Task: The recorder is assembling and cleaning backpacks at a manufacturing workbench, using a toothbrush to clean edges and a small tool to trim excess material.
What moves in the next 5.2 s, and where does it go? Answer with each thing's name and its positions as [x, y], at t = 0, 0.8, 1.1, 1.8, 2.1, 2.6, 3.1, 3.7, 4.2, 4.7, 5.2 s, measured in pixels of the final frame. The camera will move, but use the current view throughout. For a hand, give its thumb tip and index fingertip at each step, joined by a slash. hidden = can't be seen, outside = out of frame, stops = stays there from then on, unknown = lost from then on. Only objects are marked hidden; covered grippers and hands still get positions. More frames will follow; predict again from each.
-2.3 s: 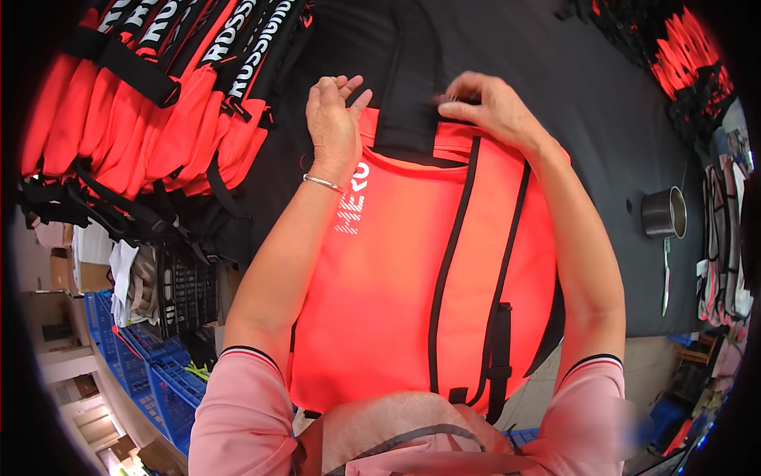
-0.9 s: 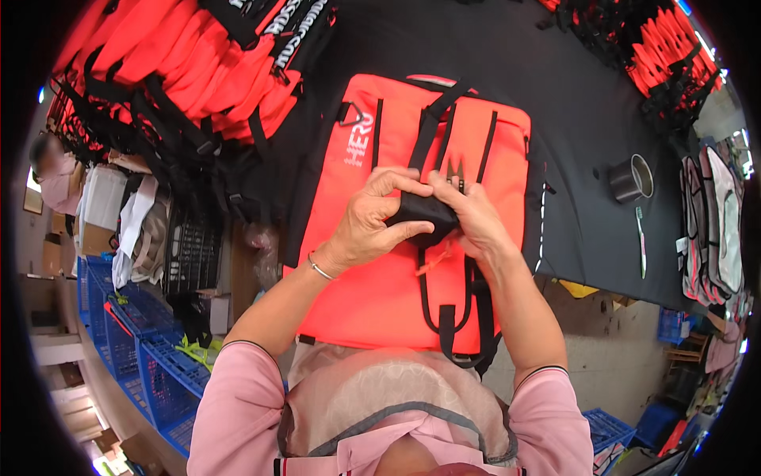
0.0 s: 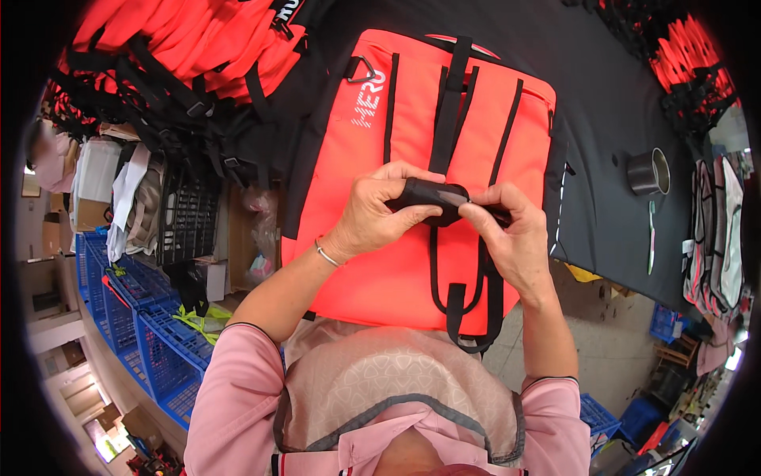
neon red HERO backpack: [422, 178] [412, 203] [411, 218] [405, 222] [408, 221] [408, 223] [409, 224] [410, 221] [409, 223] [410, 215] [403, 203]
thread snips with orange cord: [476, 206] [452, 236] [505, 356] [455, 318] [432, 328] [450, 300] [445, 297] [446, 294] [420, 312] [467, 317] [559, 250]
left hand: [432, 213]/[438, 195] [404, 292]/[388, 249] [410, 295]/[417, 273] [405, 278]/[420, 269] [403, 277]/[421, 270] [406, 276]/[423, 266] [404, 278]/[421, 266] [403, 278]/[418, 262] [402, 275]/[417, 263] [404, 269]/[420, 257] [316, 271]/[315, 253]
right hand: [466, 212]/[477, 206] [451, 243]/[451, 233] [498, 362]/[498, 347] [433, 318]/[432, 296] [420, 331]/[415, 311] [443, 308]/[461, 298] [439, 304]/[456, 292] [440, 295]/[452, 287] [434, 306]/[425, 295] [438, 323]/[440, 310] [553, 229]/[554, 230]

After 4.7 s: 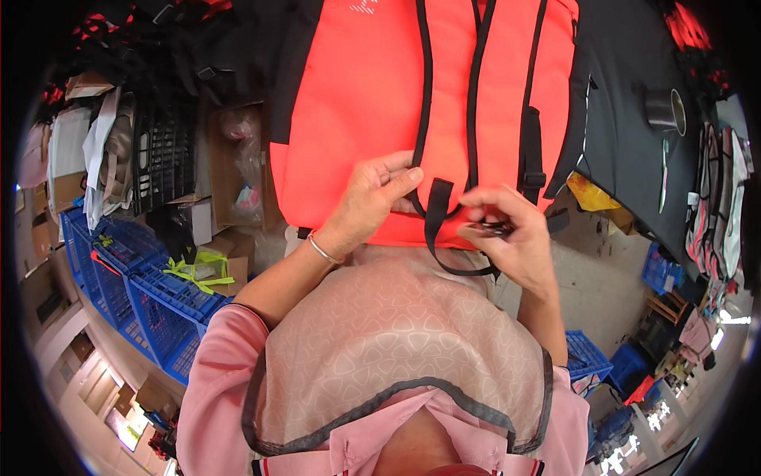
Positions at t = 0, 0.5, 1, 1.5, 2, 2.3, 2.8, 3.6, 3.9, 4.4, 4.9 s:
neon red HERO backpack: [427, 105] [421, 87] [419, 86] [424, 81] [411, 95] [411, 99] [406, 82] [416, 109] [409, 120] [403, 133] [393, 121]
thread snips with orange cord: [493, 227] [587, 164] [565, 93] [538, 52] [330, 37] [341, 31] outside outside outside outside [413, 34]
left hand: [419, 170]/[434, 159] [312, 177]/[310, 155] [377, 71]/[351, 22] [292, 34]/[283, 24] [274, 57]/[285, 53] [276, 54]/[290, 49] [282, 25]/[301, 55] [354, 188]/[325, 109] [376, 197]/[340, 145] [362, 206]/[338, 149] [348, 195]/[321, 158]
right hand: [459, 235]/[463, 219] [580, 140]/[581, 142] [549, 89]/[576, 74] [507, 28]/[514, 30] [312, 43]/[348, 49] [326, 41]/[353, 46] outside/[362, 3] outside outside outside [369, 48]/[393, 58]

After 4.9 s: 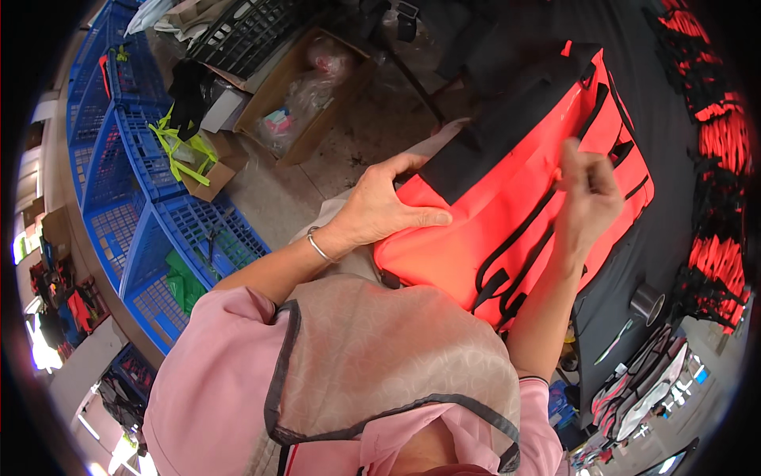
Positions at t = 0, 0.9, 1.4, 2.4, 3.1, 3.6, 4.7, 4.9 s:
neon red HERO backpack: [517, 196] [541, 195] [532, 197] [529, 205] [524, 208] [523, 184] [516, 177] [513, 171]
thread snips with orange cord: [584, 161] [440, 199] [499, 161] [452, 148] [449, 152] [573, 125] [547, 129] [560, 119]
left hand: [446, 220]/[433, 166] [450, 190]/[462, 153] [452, 193]/[461, 150] [454, 193]/[461, 156] [452, 198]/[447, 161] [427, 138]/[427, 134] [464, 127]/[455, 101] [464, 142]/[460, 102]
right hand: [560, 147]/[564, 167] [463, 179]/[459, 170] [485, 156]/[475, 118] [486, 181]/[487, 172] [481, 173]/[475, 149] [554, 101]/[573, 102] [528, 113]/[546, 110] [541, 102]/[554, 96]

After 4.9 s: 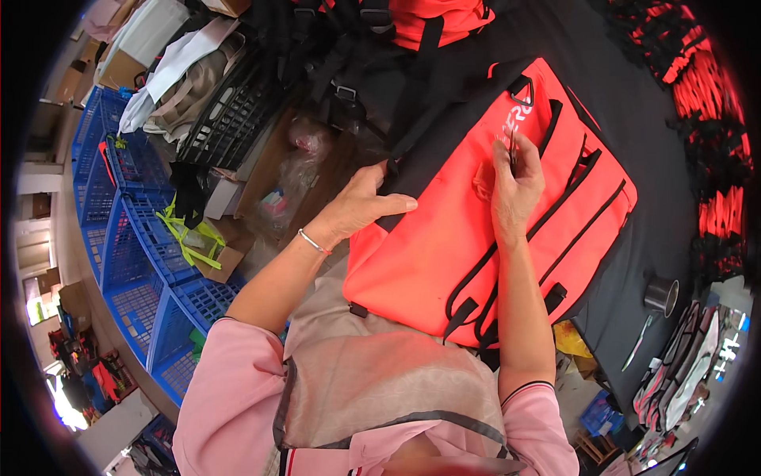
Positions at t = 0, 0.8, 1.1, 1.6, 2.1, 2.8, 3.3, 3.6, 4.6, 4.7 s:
neon red HERO backpack: [487, 214] [485, 198] [462, 166] [484, 160] [490, 148] [502, 157] [535, 186] [516, 201] [515, 191] [513, 190]
thread snips with orange cord: [512, 155] [678, 263] [637, 251] [640, 259] stops
white and green toothbrush: [637, 343] [637, 343] [637, 343] [639, 342] [672, 312] [664, 321] [669, 320] [648, 275] [604, 209] [602, 214]
left hand: [421, 207]/[419, 164] [357, 187]/[369, 156] [336, 106]/[341, 90] [373, 115]/[401, 62] [392, 56]/[433, 37] [406, 60]/[450, 34] [624, 199]/[656, 176] [546, 226]/[571, 211] [549, 235]/[569, 220] [546, 236]/[566, 222]
right hand: [492, 144]/[504, 132] [668, 242]/[663, 234] [637, 260]/[644, 260] [629, 354]/[630, 351] [667, 324]/[669, 324] [666, 334]/[665, 333] [658, 337]/[657, 338] [633, 302]/[639, 291] [601, 246]/[602, 231] [603, 251]/[604, 239]

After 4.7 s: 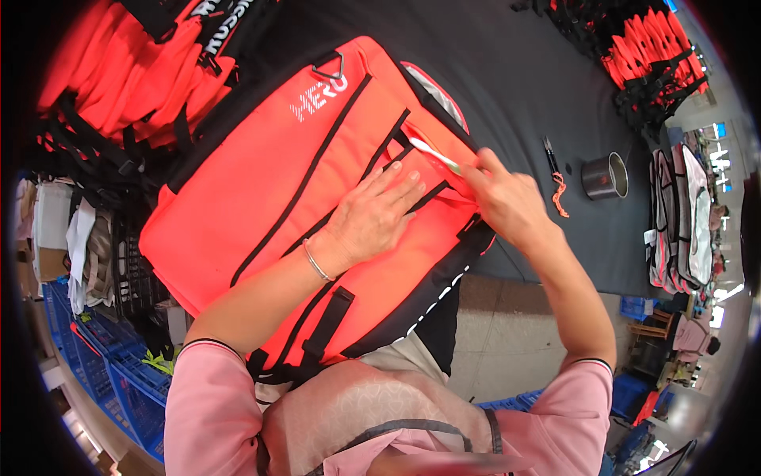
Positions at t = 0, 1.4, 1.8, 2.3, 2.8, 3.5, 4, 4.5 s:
neon red HERO backpack: [321, 208] [327, 204] [322, 204] [330, 197] [329, 197] [339, 220] [337, 207] [304, 238]
white and green toothbrush: [441, 157] [417, 131] [413, 129] [441, 147] [424, 139] [521, 200] [608, 234] [606, 244]
left hand: [408, 214]/[419, 187] [356, 163]/[379, 137] [358, 165]/[383, 136] [357, 164]/[381, 137] [355, 165]/[378, 139] [349, 155]/[365, 133] [254, 106]/[229, 84] [235, 111]/[231, 126]
right hand: [484, 186]/[476, 174] [450, 161]/[444, 149] [441, 150]/[430, 137] [475, 164]/[471, 159] [468, 158]/[462, 153] [558, 227]/[555, 217] [603, 247]/[612, 241] [464, 266]/[448, 265]

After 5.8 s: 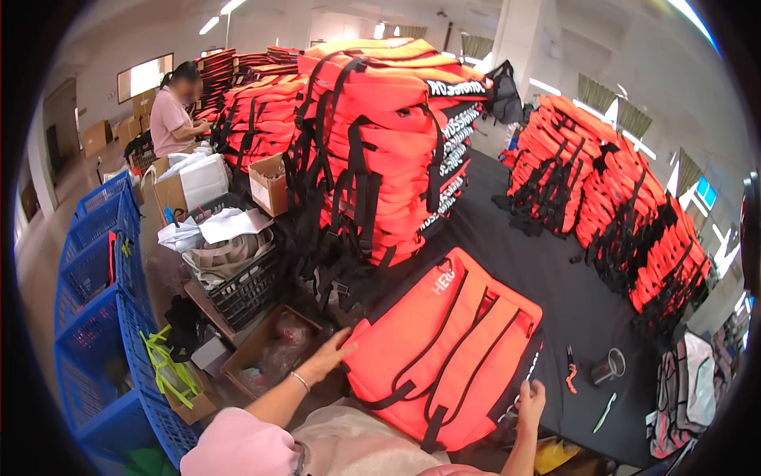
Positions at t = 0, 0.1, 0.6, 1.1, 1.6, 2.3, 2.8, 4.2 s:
neon red HERO backpack: [442, 351] [447, 349] [453, 349] [455, 351] [453, 352] [476, 343] [554, 182] [383, 113]
left hand: [356, 340]/[357, 330] [360, 353]/[364, 344] [368, 354]/[369, 343] [346, 345]/[352, 343] [344, 342]/[351, 341] [427, 291]/[428, 286] [553, 91]/[553, 95] [382, 60]/[384, 49]
right hand: [521, 383]/[531, 382] [518, 376]/[533, 374] [516, 374]/[534, 363] [507, 369]/[526, 362] [507, 368]/[524, 361] [540, 365]/[552, 366] [616, 248]/[614, 246] [447, 64]/[451, 79]

